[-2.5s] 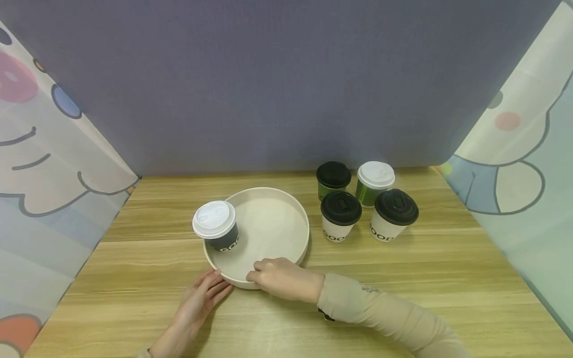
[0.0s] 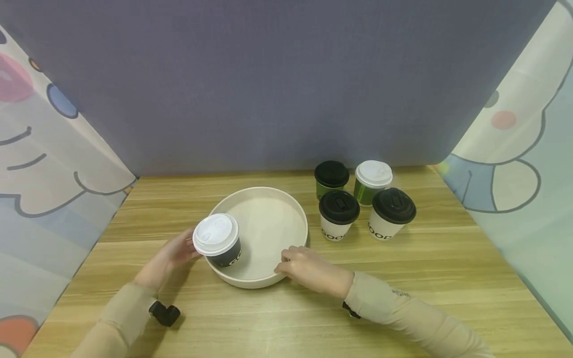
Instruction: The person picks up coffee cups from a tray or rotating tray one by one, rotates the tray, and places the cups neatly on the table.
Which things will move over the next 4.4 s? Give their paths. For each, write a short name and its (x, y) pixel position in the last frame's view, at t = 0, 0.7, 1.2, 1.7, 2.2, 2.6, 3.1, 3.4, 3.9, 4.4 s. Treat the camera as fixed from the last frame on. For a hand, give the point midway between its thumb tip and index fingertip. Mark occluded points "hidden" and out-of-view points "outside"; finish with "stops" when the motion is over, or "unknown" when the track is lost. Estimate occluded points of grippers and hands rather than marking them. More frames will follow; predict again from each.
black coffee cup with white lid: (218, 241) (218, 241) (218, 241) (218, 241) (218, 241) (218, 241) (218, 241) (218, 241) (218, 241) (246, 254)
left hand: (194, 231) (196, 235) (196, 244) (201, 255) (200, 262) (203, 266) (207, 270) stops
right hand: (281, 283) (284, 278) (290, 273) (298, 260) (301, 253) (297, 245) (270, 234) (254, 237) (233, 250) (226, 259)

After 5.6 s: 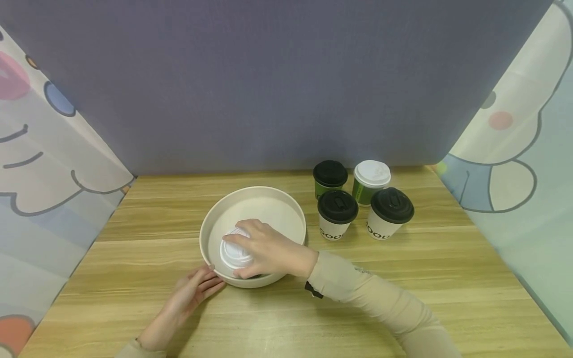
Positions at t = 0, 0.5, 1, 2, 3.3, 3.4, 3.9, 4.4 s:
black coffee cup with white lid: (244, 254) (248, 247) (261, 239) (298, 229) (331, 248) (332, 249) (337, 255) (339, 256)
right hand: (226, 261) (233, 253) (246, 244) (286, 235) (323, 255) (325, 256) (331, 260) (333, 262)

